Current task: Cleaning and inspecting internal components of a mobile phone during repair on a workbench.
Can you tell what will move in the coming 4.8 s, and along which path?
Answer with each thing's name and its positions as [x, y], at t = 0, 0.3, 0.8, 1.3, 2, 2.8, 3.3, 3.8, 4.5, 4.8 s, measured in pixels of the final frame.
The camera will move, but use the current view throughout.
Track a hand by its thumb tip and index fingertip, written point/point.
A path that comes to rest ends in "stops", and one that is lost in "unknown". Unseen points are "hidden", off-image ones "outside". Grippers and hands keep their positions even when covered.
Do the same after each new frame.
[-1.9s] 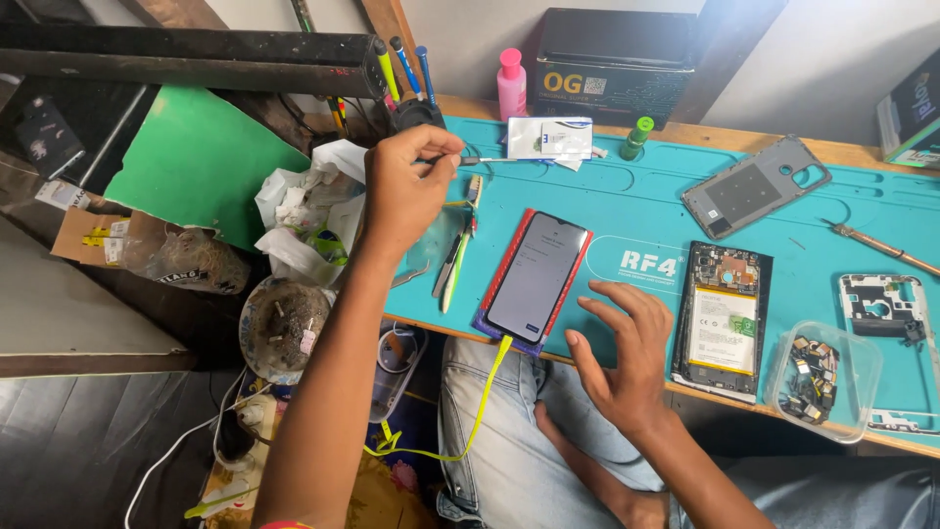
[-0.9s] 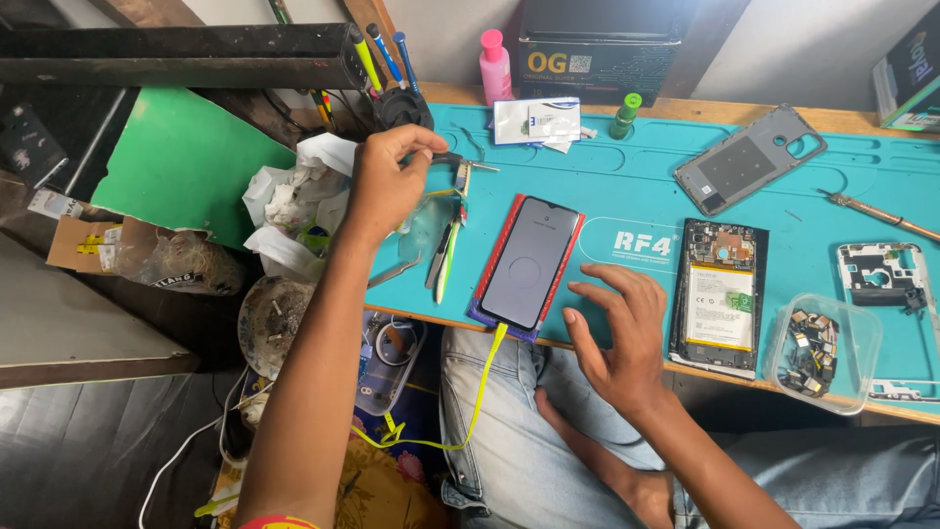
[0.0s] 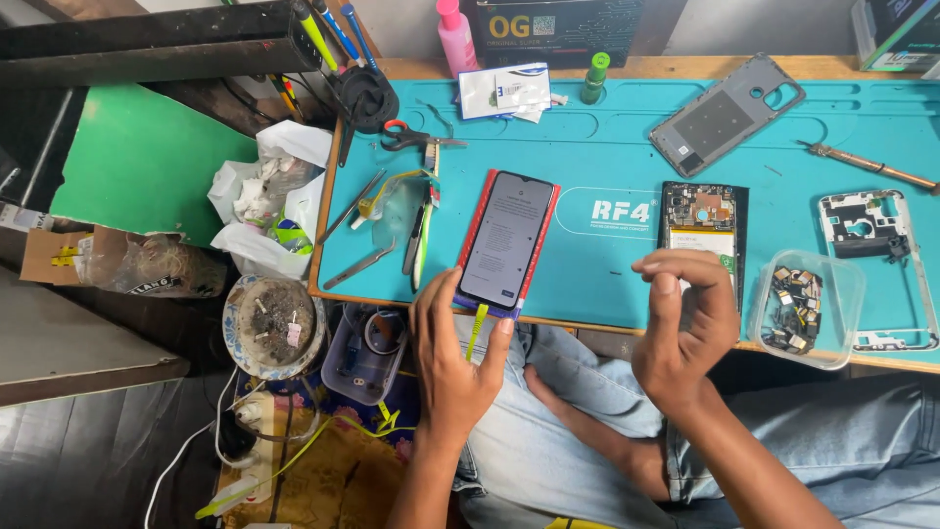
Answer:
left hand: [509, 317]/[464, 270] [530, 316]/[467, 265] [540, 353]/[515, 293] [535, 343]/[480, 273] [535, 360]/[515, 292] [539, 355]/[492, 281] [538, 353]/[493, 281] [536, 354]/[494, 279] [542, 329]/[490, 256] [534, 328]/[487, 259]
right hand: [665, 268]/[641, 268] [603, 253]/[583, 269] [597, 239]/[580, 244] [562, 256]/[564, 211] [563, 261]/[564, 219] [563, 261]/[564, 220] [561, 259]/[564, 220] [560, 259]/[563, 219] [560, 251]/[561, 209] [565, 246]/[568, 206]

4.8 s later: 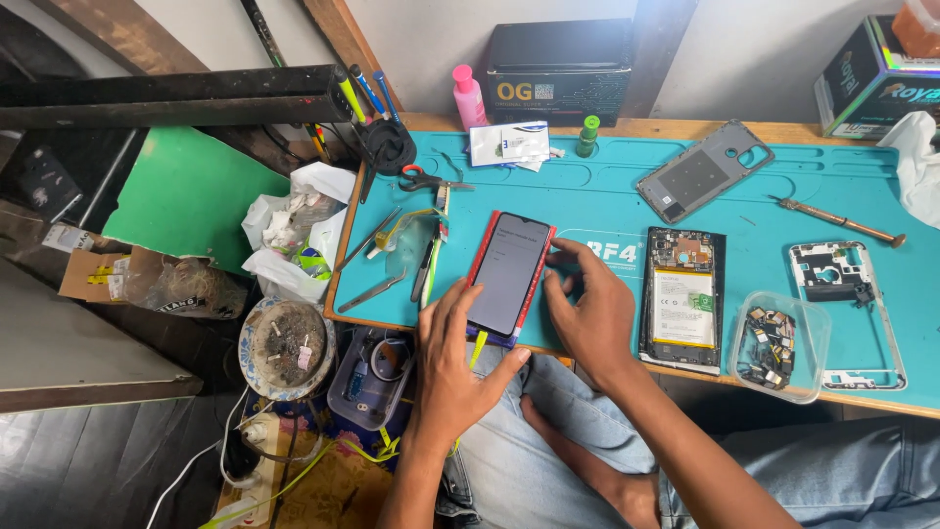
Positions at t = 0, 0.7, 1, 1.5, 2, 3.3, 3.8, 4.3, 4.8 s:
left hand: [523, 352]/[481, 288] [556, 270]/[540, 229] [547, 273]/[524, 227] [532, 327]/[483, 267] [526, 325]/[475, 267] [515, 339]/[480, 285] [532, 331]/[487, 265] [517, 346]/[479, 293] [526, 337]/[484, 280]
right hand: [553, 278]/[556, 241] [568, 268]/[561, 240] stops

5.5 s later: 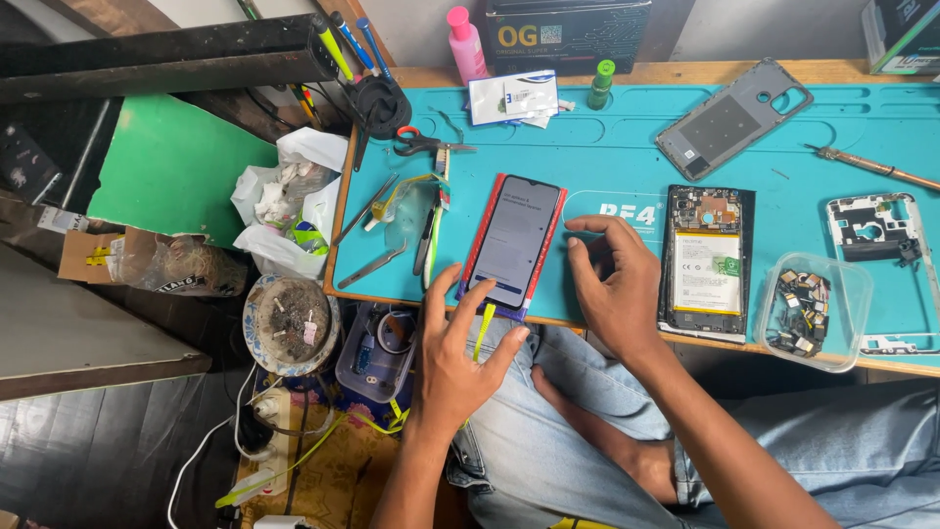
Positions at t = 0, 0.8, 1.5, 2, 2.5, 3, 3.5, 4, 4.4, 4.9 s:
left hand: [526, 330]/[495, 284] [527, 322]/[480, 266] [529, 319]/[479, 262] [530, 318]/[479, 262] [531, 317]/[481, 259] [530, 314]/[475, 256] [529, 313]/[478, 255] [531, 313]/[477, 256] [530, 314]/[479, 258] [530, 319]/[486, 262]

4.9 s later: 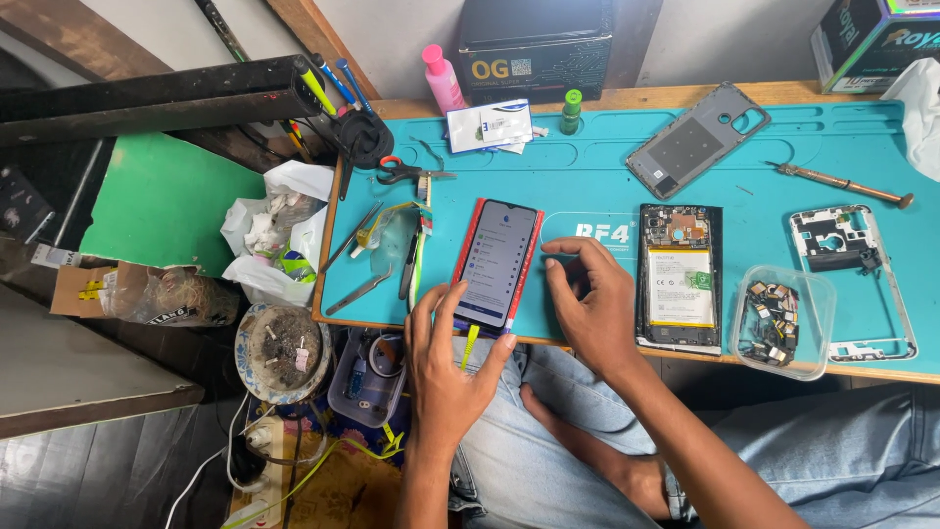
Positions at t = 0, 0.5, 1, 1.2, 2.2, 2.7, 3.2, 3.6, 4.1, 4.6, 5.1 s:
left hand: [510, 339]/[464, 285] [535, 266]/[522, 222] [518, 287]/[495, 239] [502, 321]/[470, 274] [503, 321]/[460, 278] [506, 323]/[460, 277] [513, 325]/[461, 276] [513, 328]/[462, 277] [513, 328]/[462, 277] [513, 328]/[459, 275] [506, 335]/[460, 281]

